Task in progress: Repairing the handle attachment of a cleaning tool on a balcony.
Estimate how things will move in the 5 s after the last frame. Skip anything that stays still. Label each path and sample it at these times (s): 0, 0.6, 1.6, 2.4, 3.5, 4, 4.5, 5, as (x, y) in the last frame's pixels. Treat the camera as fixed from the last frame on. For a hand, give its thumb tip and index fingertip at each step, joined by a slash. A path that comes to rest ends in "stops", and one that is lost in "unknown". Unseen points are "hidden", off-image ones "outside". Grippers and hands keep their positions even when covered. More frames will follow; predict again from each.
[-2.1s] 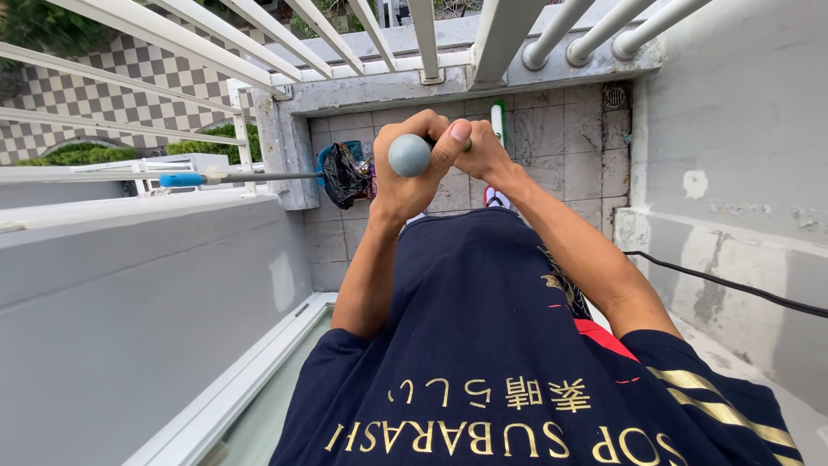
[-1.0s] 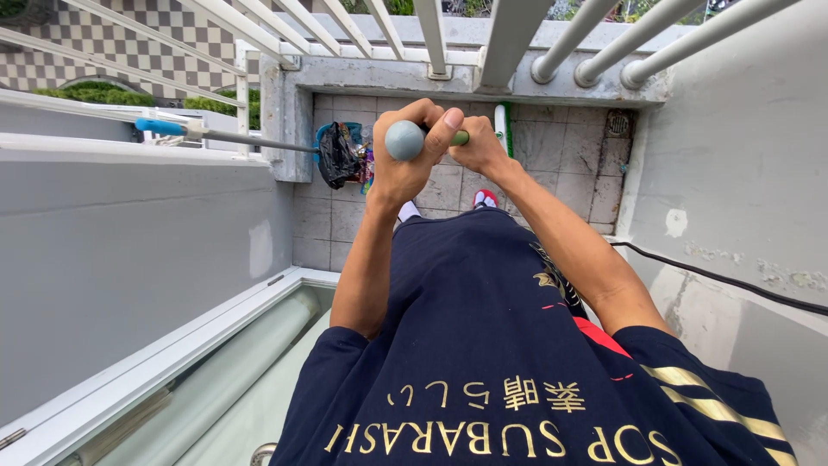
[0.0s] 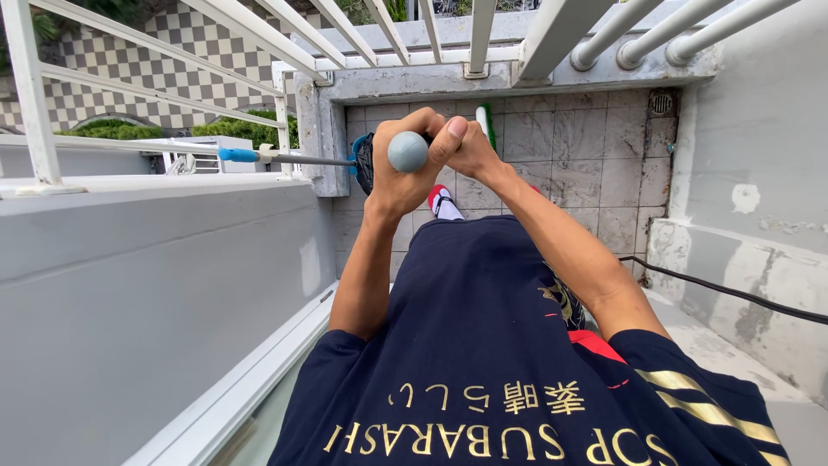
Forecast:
green broom with gray handle cap: (408, 151) (401, 146) (426, 145) (456, 144) (374, 156) (353, 159) (373, 143) (429, 143)
left hand: (461, 126)/(440, 152) (451, 120)/(431, 149) (477, 121)/(459, 145) (501, 119)/(485, 143) (405, 129)/(399, 155) (372, 131)/(366, 157) (403, 119)/(395, 144) (472, 118)/(461, 144)
right hand: (429, 146)/(438, 142) (419, 145)/(423, 139) (416, 145)/(424, 140) (456, 148)/(459, 134) (371, 162)/(375, 151) (351, 162)/(363, 159) (393, 148)/(398, 135) (457, 151)/(464, 140)

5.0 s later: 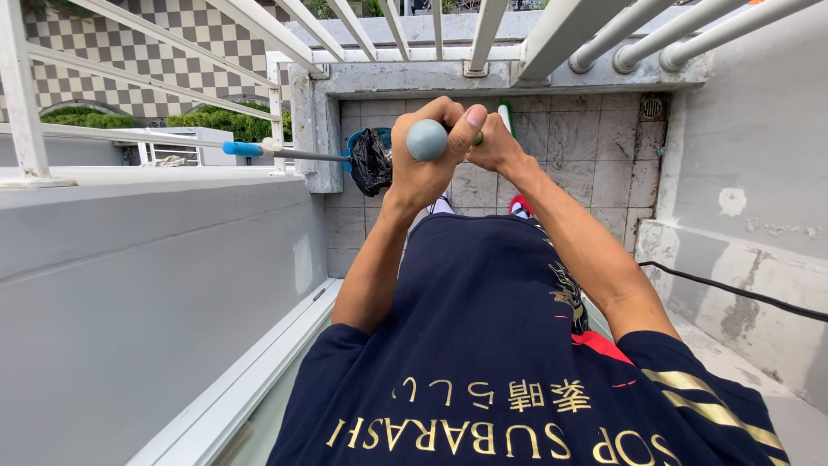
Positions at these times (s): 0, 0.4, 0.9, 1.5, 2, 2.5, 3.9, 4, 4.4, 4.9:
green broom with gray handle cap: (427, 140) (453, 156) (457, 171) (497, 186) (463, 187) (462, 178) (337, 200) (332, 198) (357, 199) (422, 188)
left hand: (478, 115)/(464, 141) (517, 134)/(493, 158) (529, 149)/(504, 173) (576, 175)/(550, 192) (550, 172)/(527, 194) (531, 170)/(511, 189) (358, 197)/(353, 214) (354, 196)/(349, 214) (386, 197)/(383, 210) (486, 177)/(467, 197)
right hand: (453, 149)/(460, 138) (452, 153)/(456, 141) (441, 171)/(442, 155) (461, 179)/(453, 180) (485, 172)/(485, 168) (466, 177)/(467, 163) (337, 190)/(346, 179) (334, 191)/(343, 178) (348, 191)/(360, 189) (423, 180)/(427, 172)

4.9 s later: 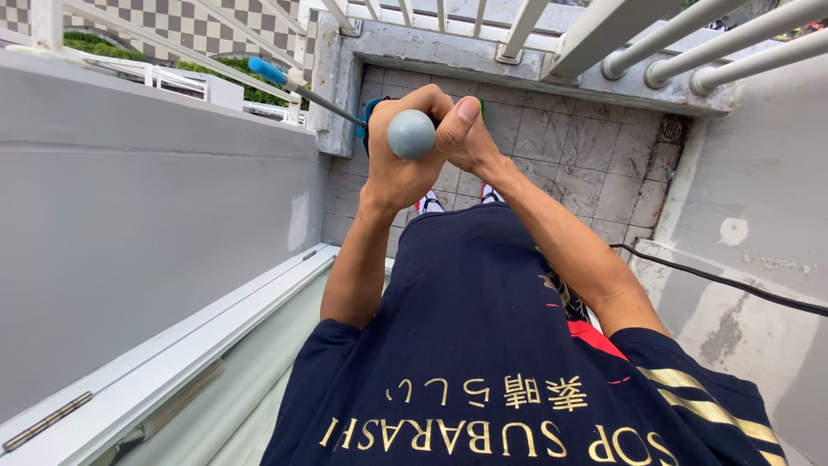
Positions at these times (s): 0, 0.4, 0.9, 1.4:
green broom with gray handle cap: (411, 133) (459, 131) (476, 138) (455, 142)
left hand: (470, 109)/(450, 137) (532, 112)/(508, 138) (548, 121)/(530, 143) (514, 125)/(502, 149)
right hand: (418, 135)/(423, 130) (480, 144)/(485, 133) (496, 144)/(502, 136) (473, 149)/(481, 143)

